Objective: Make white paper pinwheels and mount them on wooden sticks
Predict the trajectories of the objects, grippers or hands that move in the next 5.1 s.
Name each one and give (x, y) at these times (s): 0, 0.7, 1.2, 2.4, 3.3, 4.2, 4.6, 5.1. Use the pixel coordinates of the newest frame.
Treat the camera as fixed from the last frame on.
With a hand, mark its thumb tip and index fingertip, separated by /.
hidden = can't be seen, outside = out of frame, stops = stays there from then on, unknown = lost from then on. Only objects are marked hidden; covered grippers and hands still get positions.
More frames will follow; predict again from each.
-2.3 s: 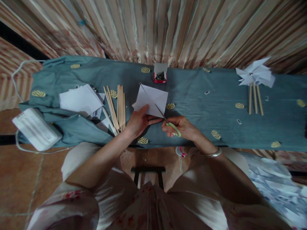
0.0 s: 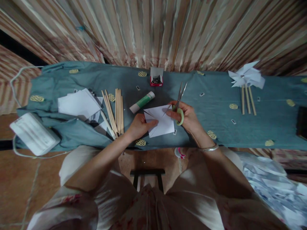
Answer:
white paper square with diagonal slits: (159, 121) (164, 114) (171, 107) (156, 105) (144, 98) stops
scissors with light green handles: (178, 106) (184, 101) (193, 97) (178, 105) (159, 124) stops
left hand: (159, 122)/(156, 124) (160, 122)/(157, 128) (158, 120)/(157, 125) (151, 107)/(154, 106) (138, 100)/(146, 97) stops
right hand: (164, 113)/(168, 108) (169, 106)/(175, 104) (179, 102)/(184, 99) (167, 106)/(169, 108) (152, 130)/(154, 132) (152, 129)/(154, 131) (151, 131)/(155, 131) (150, 132)/(155, 131)

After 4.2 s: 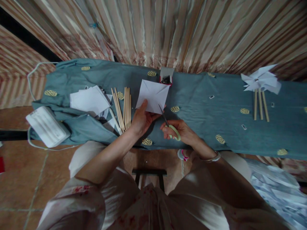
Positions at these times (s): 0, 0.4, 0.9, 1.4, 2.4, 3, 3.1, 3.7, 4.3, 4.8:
white paper square with diagonal slits: (153, 97) (153, 97) (153, 97) (155, 98) (156, 100) (156, 100) (156, 100) (156, 100) (152, 99) (164, 114)
scissors with light green handles: (167, 123) (167, 123) (166, 122) (167, 122) (167, 122) (167, 122) (167, 122) (167, 122) (186, 117) (196, 110)
left hand: (147, 99)/(155, 98) (147, 98)/(155, 97) (147, 98)/(155, 97) (150, 100)/(157, 101) (151, 103)/(158, 101) (151, 103)/(158, 101) (151, 102)/(159, 102) (150, 102)/(158, 100) (147, 100)/(153, 97) (160, 113)/(169, 113)
right hand: (160, 129)/(162, 131) (159, 131)/(162, 131) (159, 132)/(162, 131) (159, 131)/(163, 131) (159, 130)/(163, 131) (159, 130)/(164, 131) (159, 129)/(163, 131) (159, 131)/(164, 131) (177, 123)/(182, 118) (193, 115)/(199, 108)

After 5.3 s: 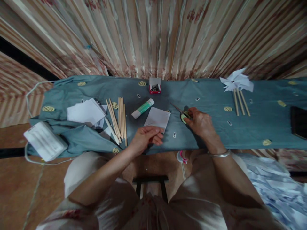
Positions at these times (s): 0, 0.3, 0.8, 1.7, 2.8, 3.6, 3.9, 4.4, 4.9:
green and white glue tube: (143, 108) (143, 105) (144, 104) (175, 109) (175, 106) (166, 111) (165, 111) (164, 111) (163, 113)
small white glue cap: (135, 115) (135, 113) (135, 110) (147, 122) (136, 114) stops
left hand: (159, 130)/(162, 132) (144, 115)/(140, 105) (140, 111)/(139, 107) (155, 120)/(156, 120) (161, 136)/(164, 124) (163, 138)/(164, 125) stops
right hand: (186, 118)/(187, 112) (186, 116)/(187, 113) (179, 115)/(178, 112) (171, 109)/(169, 115) (164, 111)/(167, 114) (159, 119)/(165, 119) (159, 118)/(164, 119) (158, 119)/(163, 119) (157, 121)/(162, 121)

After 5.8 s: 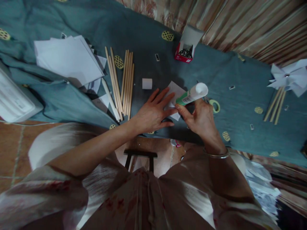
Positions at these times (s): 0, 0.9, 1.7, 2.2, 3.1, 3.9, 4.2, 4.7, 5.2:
green and white glue tube: (190, 95) (198, 90) (192, 91) (194, 93) (189, 96) (192, 93) (223, 86) (219, 88) (206, 89)
small white glue cap: (147, 84) (147, 84) (147, 84) (147, 84) (147, 84) (147, 84) (147, 84) (147, 84) (162, 93)
left hand: (172, 126)/(177, 111) (172, 126)/(178, 110) (173, 126)/(178, 111) (172, 126)/(178, 111) (172, 126)/(174, 112) (172, 126)/(178, 111) (172, 126)/(177, 110) (154, 95)/(158, 75) (163, 100)/(163, 88)
right hand: (177, 105)/(183, 107) (181, 99)/(185, 99) (178, 100)/(182, 99) (179, 102)/(185, 102) (175, 105)/(180, 105) (178, 100)/(184, 101) (204, 89)/(202, 93) (218, 82)/(204, 91) (209, 87)/(197, 91)

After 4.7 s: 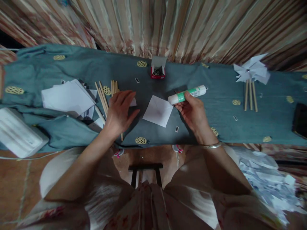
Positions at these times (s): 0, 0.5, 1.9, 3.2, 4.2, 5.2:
green and white glue tube: (187, 95) (176, 99) (165, 106) (137, 95) stops
small white glue cap: (133, 102) (145, 108) (150, 111) (125, 102) stops
left hand: (140, 110)/(139, 95) (148, 113)/(146, 103) (154, 115)/(152, 107) (159, 126)/(157, 121) (159, 131)/(161, 128) (158, 127)/(160, 127)
right hand: (185, 92)/(179, 99) (177, 97)/(172, 101) (166, 104)/(162, 108) (171, 118)/(165, 115) (163, 128)/(162, 129) (164, 125)/(163, 125)

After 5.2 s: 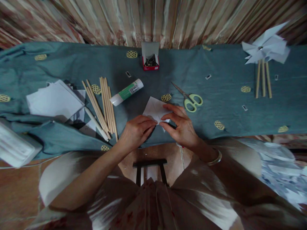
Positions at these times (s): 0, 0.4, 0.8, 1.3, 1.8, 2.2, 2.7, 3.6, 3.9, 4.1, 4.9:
white paper square with diagonal slits: (157, 113) (157, 113) (157, 113) (156, 112) (154, 114) (151, 113) (152, 114) (158, 122) stops
left hand: (154, 126)/(157, 125) (154, 126)/(157, 125) (154, 126)/(157, 125) (155, 126)/(157, 124) (146, 122)/(151, 122) (155, 128)/(155, 124) (155, 128)/(153, 128) (154, 139)/(158, 136) (155, 141)/(161, 137) (156, 140)/(161, 137) (155, 139)/(159, 135)
right hand: (161, 123)/(160, 122) (162, 122)/(156, 119) (164, 123)/(154, 120) (164, 122)/(155, 118) (174, 114)/(164, 108) (172, 118)/(162, 116) (168, 124)/(161, 118) (164, 133)/(161, 135) (162, 131)/(161, 133) (161, 129)/(161, 132) (162, 133)/(162, 131)

